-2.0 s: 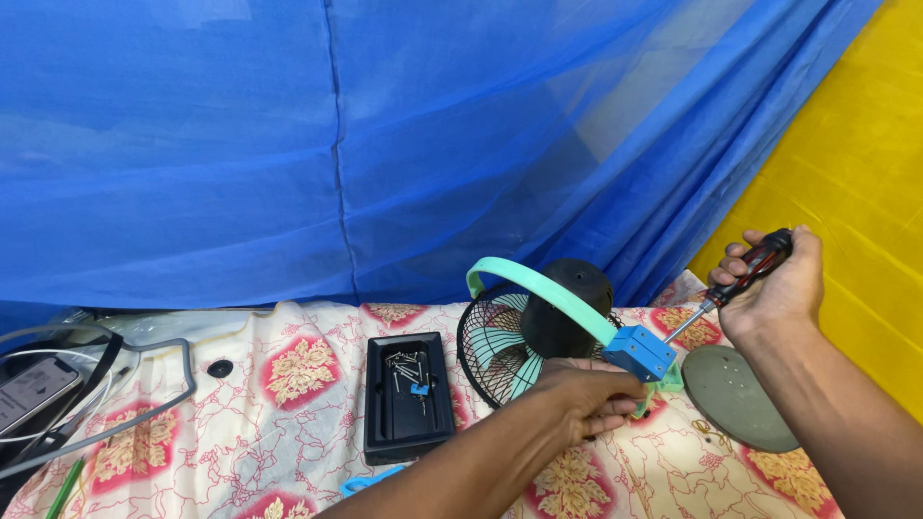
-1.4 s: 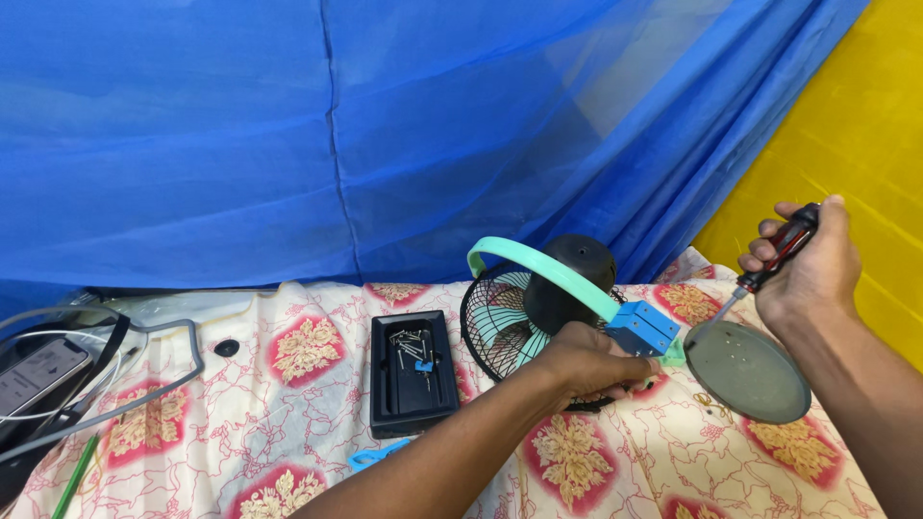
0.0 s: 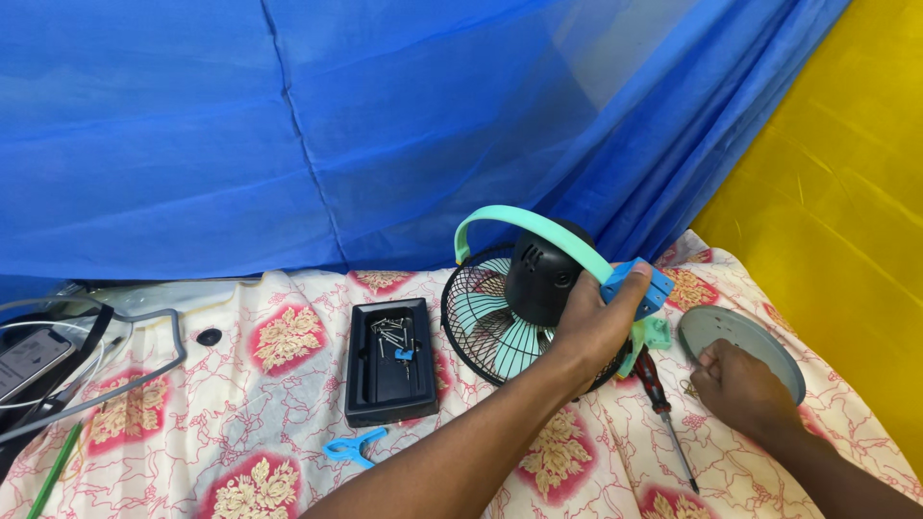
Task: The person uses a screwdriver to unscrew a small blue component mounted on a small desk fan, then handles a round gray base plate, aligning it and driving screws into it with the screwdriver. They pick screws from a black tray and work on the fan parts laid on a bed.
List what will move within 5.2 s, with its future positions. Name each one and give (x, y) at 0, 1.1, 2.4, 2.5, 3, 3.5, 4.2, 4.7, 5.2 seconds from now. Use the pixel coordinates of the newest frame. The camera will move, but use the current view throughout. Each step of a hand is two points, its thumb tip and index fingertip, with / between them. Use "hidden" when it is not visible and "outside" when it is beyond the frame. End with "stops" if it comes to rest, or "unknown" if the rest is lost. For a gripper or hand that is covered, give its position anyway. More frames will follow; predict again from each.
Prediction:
round gray base plate: (741, 353) (743, 299) (640, 333) (632, 332) (626, 333) (634, 334) (619, 341) stops
small black desk fan with mint bracket and blue block: (528, 298) (526, 297) (504, 303) stops
left hand: (642, 268)/(637, 278) (636, 274)/(626, 264) (598, 274)/(626, 285) (597, 271)/(624, 280) (600, 272)/(617, 280) (621, 295)/(609, 296) (602, 307)/(612, 291) (590, 302)/(603, 294) (602, 294)/(603, 294)
right hand: (698, 377)/(708, 367) (702, 339)/(721, 354) (647, 279)/(678, 289) (648, 276)/(672, 288) (642, 283)/(670, 287) (646, 281)/(672, 287) (655, 284)/(664, 285) (646, 288)/(653, 289) (646, 285)/(654, 283)

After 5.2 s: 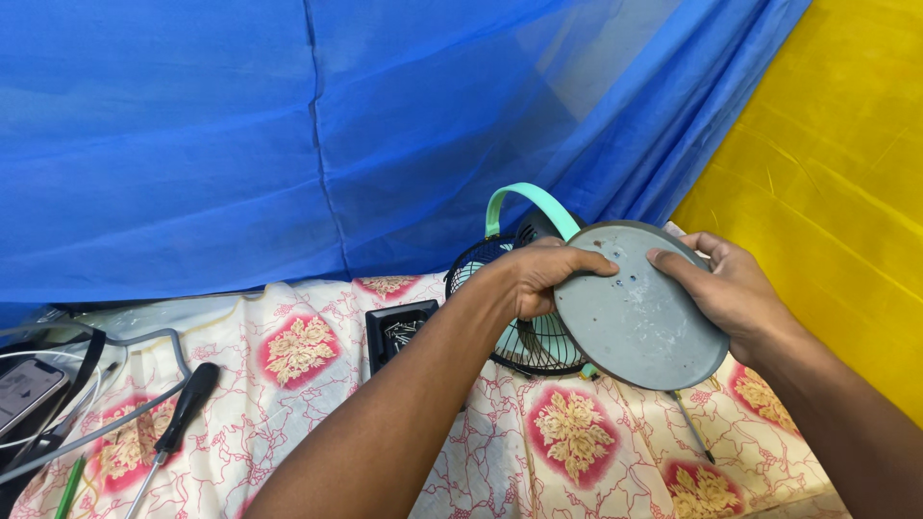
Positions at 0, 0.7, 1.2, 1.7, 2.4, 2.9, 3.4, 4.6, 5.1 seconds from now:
small metal screw: hidden hidden hidden hidden hidden hidden (640, 242) hidden (667, 210)
left hand: (612, 268)/(609, 271) (612, 273)/(616, 271) (471, 293)/(463, 311) (405, 318)/(400, 310) (416, 317)/(410, 302) (603, 216)/(595, 213) (644, 233)/(633, 219) (585, 230)/(625, 255) (598, 255)/(625, 261)
right hand: (655, 256)/(658, 255) (619, 262)/(632, 258) (614, 266)/(632, 259) (616, 267)/(631, 267) (617, 267)/(632, 268) (619, 263)/(635, 243) (636, 259)/(636, 243) (644, 248)/(641, 245) (675, 214)/(676, 208)

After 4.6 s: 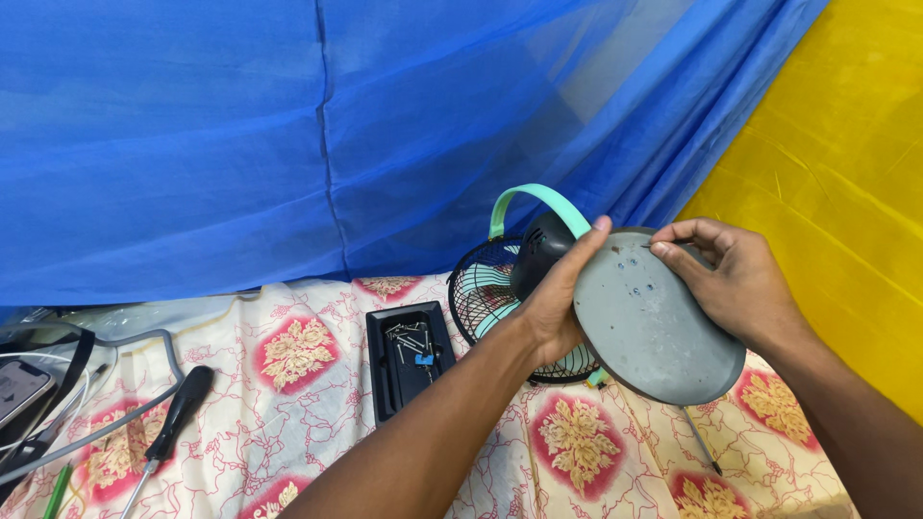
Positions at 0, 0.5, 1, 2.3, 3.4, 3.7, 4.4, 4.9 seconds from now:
round gray base plate: (659, 316) (673, 307) (661, 310) (634, 317) (647, 320) stops
small metal screw: hidden (685, 212) (678, 218) (632, 245) hidden hidden hidden hidden
left hand: (600, 231)/(639, 258) (611, 257)/(637, 263) (621, 282)/(633, 274) (587, 275)/(625, 267) (607, 277)/(636, 265) (607, 271)/(638, 264) (594, 253)/(633, 261) (598, 251)/(635, 264)
right hand: (660, 250)/(655, 247) (694, 216)/(695, 210) (687, 223)/(688, 217) (643, 254)/(646, 238) (640, 262)/(641, 252) stops

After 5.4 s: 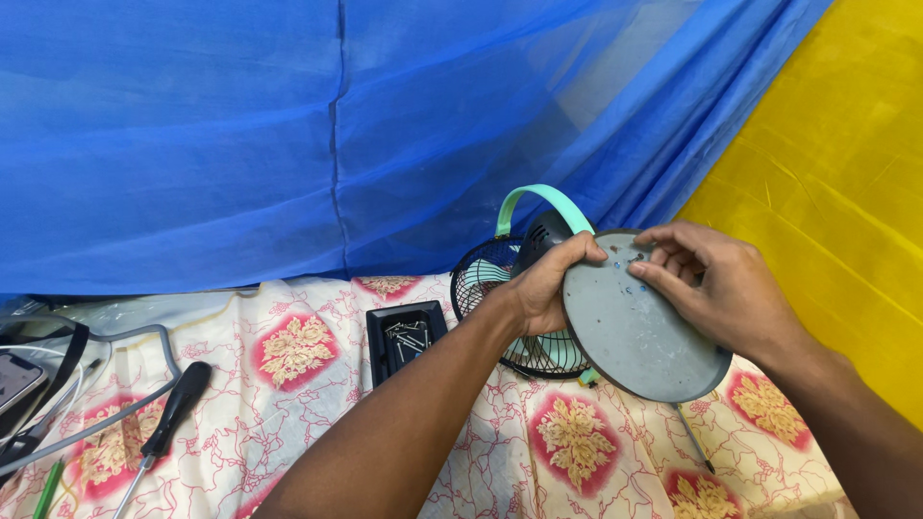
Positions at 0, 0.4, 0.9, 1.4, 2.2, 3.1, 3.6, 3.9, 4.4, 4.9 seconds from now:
red and black screwdriver: (678, 409) (678, 409) (678, 409) (687, 436) (730, 329) (781, 206) (774, 205) (772, 204) (768, 201) (766, 195)
round gray base plate: (648, 316) (648, 314) (648, 313) (640, 314) (634, 321) (642, 332) (648, 337) (649, 337) (655, 341) (657, 344)
small black desk fan with mint bracket and blue block: (528, 290) (529, 289) (528, 290) (525, 290) (525, 299) (528, 308) stops
small metal screw: (639, 257) (637, 257) (635, 257) (627, 258) (621, 266) (630, 276) (637, 281) (638, 282) (645, 286) (648, 286)
left hand: (602, 249)/(635, 263) (603, 247)/(638, 259) (602, 246)/(632, 261) (590, 248)/(622, 262) (584, 257)/(613, 272) (597, 264)/(628, 277) (605, 268)/(637, 278) (604, 269)/(636, 280) (613, 270)/(644, 285) (614, 270)/(649, 287)
right hand: (636, 272)/(641, 246) (627, 254)/(646, 255) (733, 197)/(712, 262) (648, 386)/(646, 364) (726, 295)/(712, 311) (910, 153)/(783, 195) (905, 148)/(776, 195) (903, 157)/(768, 187) (821, 135)/(787, 156) (844, 129)/(788, 144)

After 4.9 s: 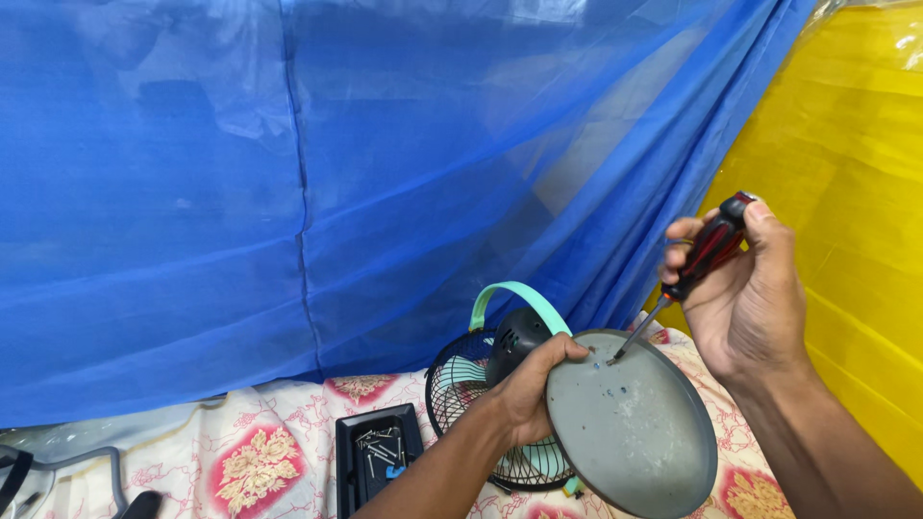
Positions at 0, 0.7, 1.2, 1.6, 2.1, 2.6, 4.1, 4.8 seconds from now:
red and black screwdriver: (689, 274) (679, 275) (702, 283) (695, 285) (701, 289) (679, 276) (676, 281) (694, 282)
right hand: (758, 211)/(716, 224) (749, 202)/(713, 214) (751, 222)/(750, 232) (798, 206)/(723, 228) (759, 213)/(750, 233) (758, 200)/(706, 223) (739, 197)/(713, 225) (786, 222)/(727, 241)

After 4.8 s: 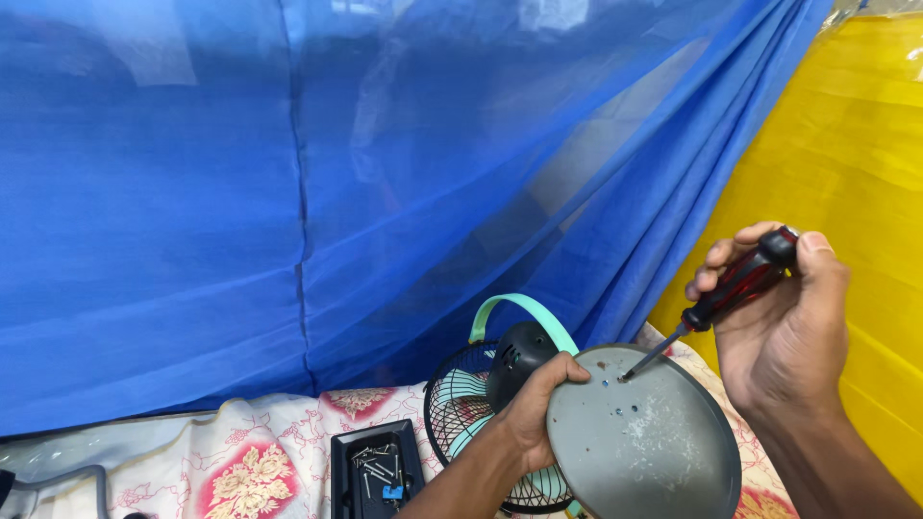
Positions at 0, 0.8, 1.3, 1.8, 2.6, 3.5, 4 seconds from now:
red and black screwdriver: (717, 300) (730, 317) (711, 308) (705, 309) (785, 321) (676, 455) (685, 456)
round gray base plate: (643, 437) (640, 439) (642, 437) (638, 436) (667, 428) (674, 472) (674, 467)
small metal screw: (622, 379) (621, 379) (622, 381) (618, 381) (641, 375) hidden hidden
left hand: (581, 369)/(622, 384) (581, 366)/(619, 377) (586, 366)/(622, 376) (583, 369)/(622, 371) (628, 367)/(633, 377) (660, 403)/(618, 411) (635, 383)/(603, 388)
right hand: (819, 237)/(753, 256) (793, 235)/(751, 265) (771, 244)/(731, 269) (781, 267)/(713, 260) (796, 278)/(785, 303) (678, 467)/(694, 457) (674, 462)/(696, 439)

